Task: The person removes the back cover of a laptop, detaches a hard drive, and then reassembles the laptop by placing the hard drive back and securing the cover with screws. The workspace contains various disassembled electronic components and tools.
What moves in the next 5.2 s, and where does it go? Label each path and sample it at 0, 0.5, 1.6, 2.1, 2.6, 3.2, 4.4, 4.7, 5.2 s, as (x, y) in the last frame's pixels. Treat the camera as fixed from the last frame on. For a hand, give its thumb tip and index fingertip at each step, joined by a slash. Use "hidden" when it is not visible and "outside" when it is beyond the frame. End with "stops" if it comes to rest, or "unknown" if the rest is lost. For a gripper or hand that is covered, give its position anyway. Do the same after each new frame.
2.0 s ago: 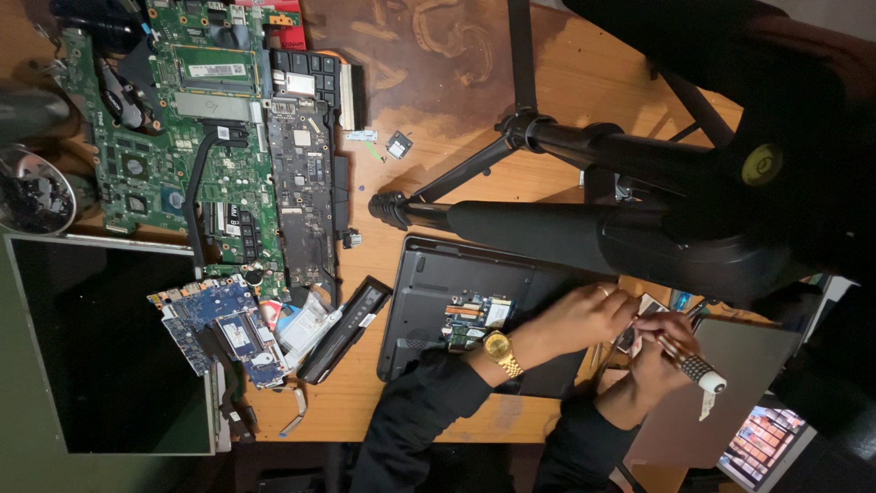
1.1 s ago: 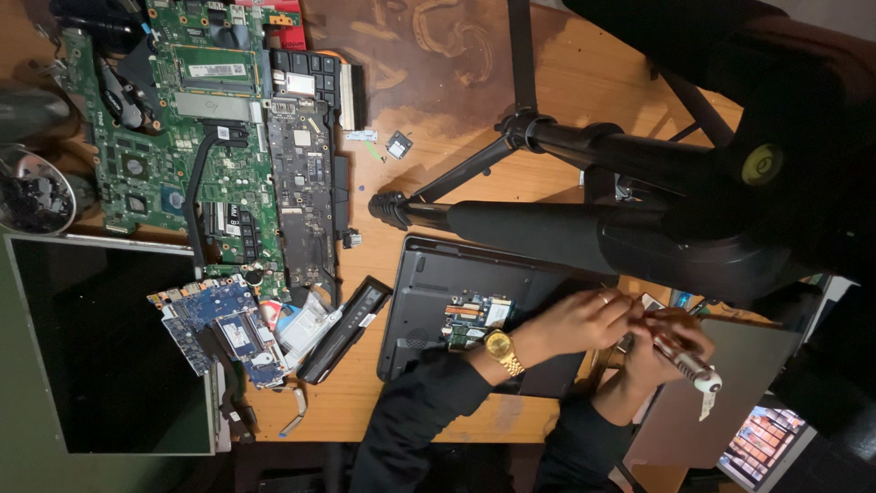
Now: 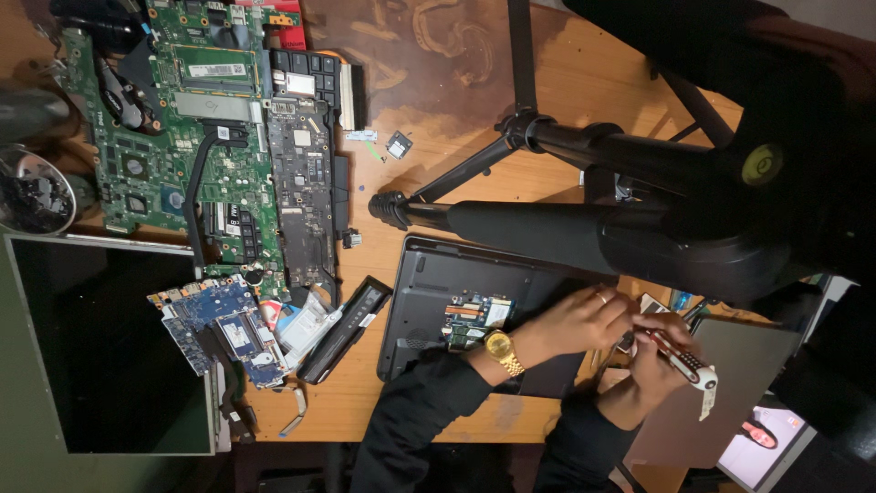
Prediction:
white and red screwdriver with black dotted grip: (682, 360) (681, 361) (684, 363) (677, 367) (681, 369) (722, 440) (673, 323) (683, 321) (683, 321)
left hand: (627, 315)/(625, 309) (626, 315)/(629, 308) (625, 319)/(634, 309) (629, 320)/(630, 310) (626, 318)/(636, 313) (631, 331)/(657, 321) (359, 354)/(354, 347) (362, 352)/(357, 345) (376, 354)/(376, 346)
right hand: (645, 333)/(669, 322) (643, 329)/(651, 322) (646, 332)/(646, 330) (652, 336)/(647, 325) (646, 328)/(648, 326) (701, 418)/(709, 397) (644, 361)/(665, 330) (619, 351)/(649, 304) (647, 355)/(657, 331)

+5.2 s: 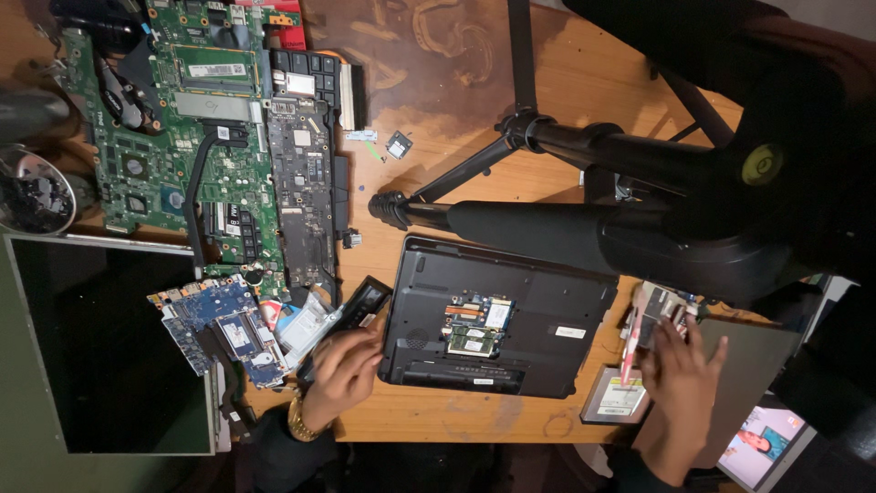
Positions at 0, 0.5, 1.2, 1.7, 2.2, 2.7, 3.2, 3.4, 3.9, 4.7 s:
black laptop access cover with copper lining: (658, 318) (662, 337) (662, 355) (665, 365) (657, 363) (680, 440) (537, 340) (509, 335) (486, 345) (485, 349)
left hand: (376, 354)/(376, 346) (386, 350)/(388, 342) (393, 358)/(392, 349) (398, 358)/(395, 349) (400, 359)/(398, 350) (409, 363)/(409, 357) (396, 347)/(403, 342) (398, 347)/(405, 342) (440, 359)/(428, 310) (451, 348)/(462, 334)
right hand: (647, 355)/(657, 331) (648, 364)/(664, 365) (672, 377)/(677, 376) (701, 380)/(695, 382) (694, 375)/(696, 358) (692, 433)/(692, 407) (560, 353)/(563, 349) (538, 349)/(542, 347) (511, 355)/(513, 352) (510, 355)/(513, 352)

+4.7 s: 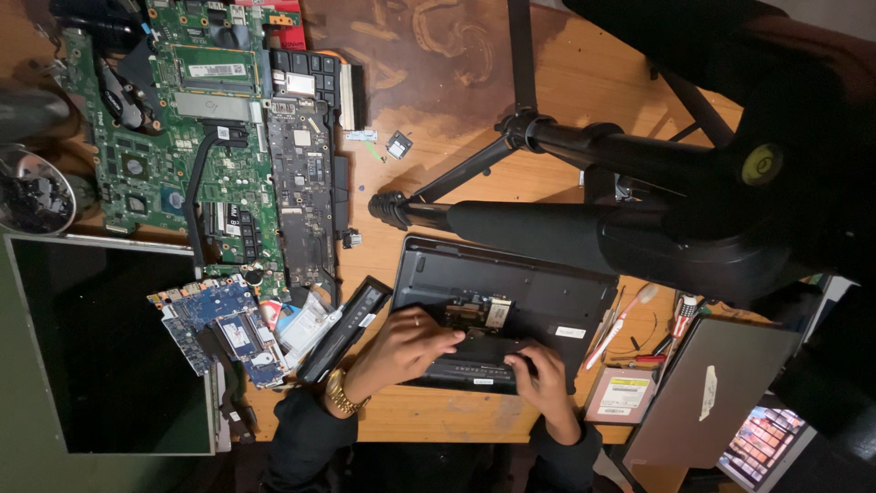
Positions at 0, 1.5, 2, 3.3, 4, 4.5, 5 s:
white and red screwdriver with black dotted grip: (683, 320) (683, 320) (683, 320) (683, 320) (683, 321) (728, 388) (603, 398)
black laptop access cover with copper lining: (485, 349) (485, 337) (482, 323) stops
left hand: (450, 349)/(461, 334) (456, 349)/(457, 308) (461, 332)/(452, 292) (465, 340)/(464, 301) (475, 334)/(481, 310) (473, 335)/(491, 311) (474, 335)/(490, 312)
right hand: (510, 356)/(513, 352) (498, 357)/(515, 349) (497, 356)/(511, 345) (471, 356)/(499, 310) (675, 347)/(683, 349) (698, 378)/(707, 375) (564, 368)/(555, 352)

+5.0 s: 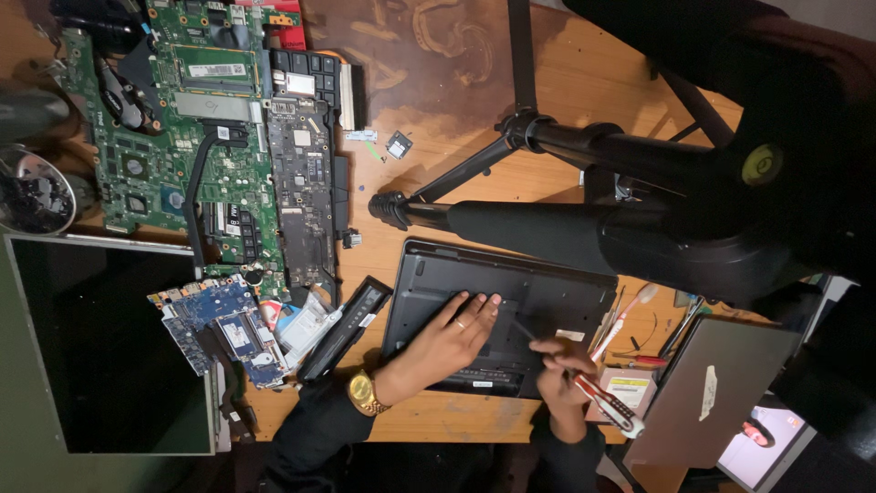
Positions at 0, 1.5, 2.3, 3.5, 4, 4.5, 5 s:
white and red screwdriver with black dotted grip: (602, 400) (543, 395) (565, 388) (560, 384) (561, 401) (551, 410) (561, 396)
left hand: (473, 337)/(490, 314) (481, 331)/(495, 311) (505, 328)/(517, 318) (506, 327)/(512, 319) (515, 333)/(522, 323) stops
right hand: (564, 370)/(555, 354) (509, 346)/(515, 337) (537, 368)/(547, 353) (531, 379)/(542, 362) (533, 391)/(538, 379) (531, 390)/(523, 380) (536, 379)/(531, 365)

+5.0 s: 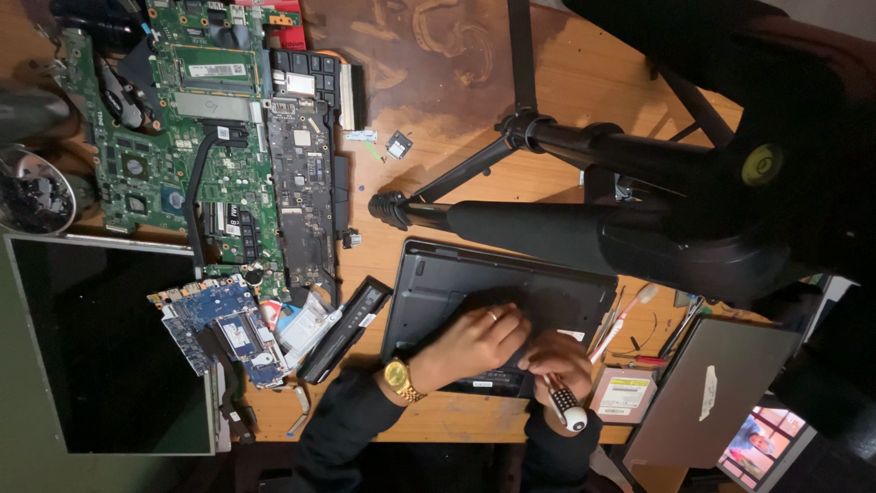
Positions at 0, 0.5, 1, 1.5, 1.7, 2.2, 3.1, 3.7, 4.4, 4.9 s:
white and red screwdriver with black dotted grip: (561, 396) (522, 391) (527, 378) (521, 386) (519, 391) (506, 400) (538, 366) (521, 385) (489, 389) (493, 397)
left hand: (513, 330)/(519, 321) (468, 314)/(477, 318) (461, 311)/(474, 309) (462, 310)/(473, 309) (462, 314)/(469, 311) (467, 315)/(473, 311) (440, 291)/(468, 281) (473, 327)/(474, 315) (470, 324)/(471, 313) (476, 331)/(472, 321)
right hand: (536, 379)/(531, 365) (498, 366)/(493, 359) (498, 367)/(495, 348) (489, 364)/(486, 353) (490, 362)/(491, 353) (480, 369)/(478, 359) (505, 352)/(505, 332) (486, 351)/(491, 344) (474, 363)/(480, 352) (475, 368)/(481, 359)

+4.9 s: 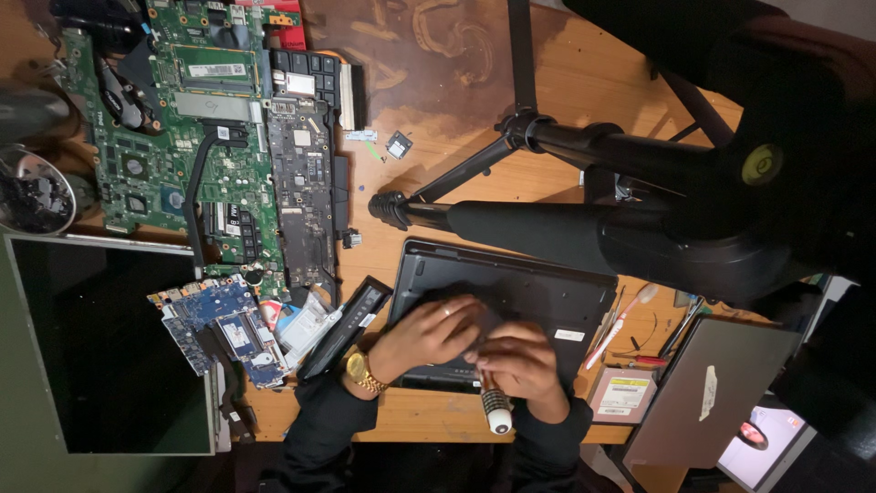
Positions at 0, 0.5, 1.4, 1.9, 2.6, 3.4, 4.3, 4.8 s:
white and red screwdriver with black dotted grip: (493, 397) (498, 396) (505, 386) (508, 393) (514, 397) (506, 395) stops
right hand: (475, 368)/(481, 359) (472, 366)/(479, 351) (477, 366)/(482, 352) (487, 368)/(478, 359) (484, 383)/(483, 368) (482, 372)/(479, 363) (483, 371)/(478, 361) (483, 380)/(479, 365)

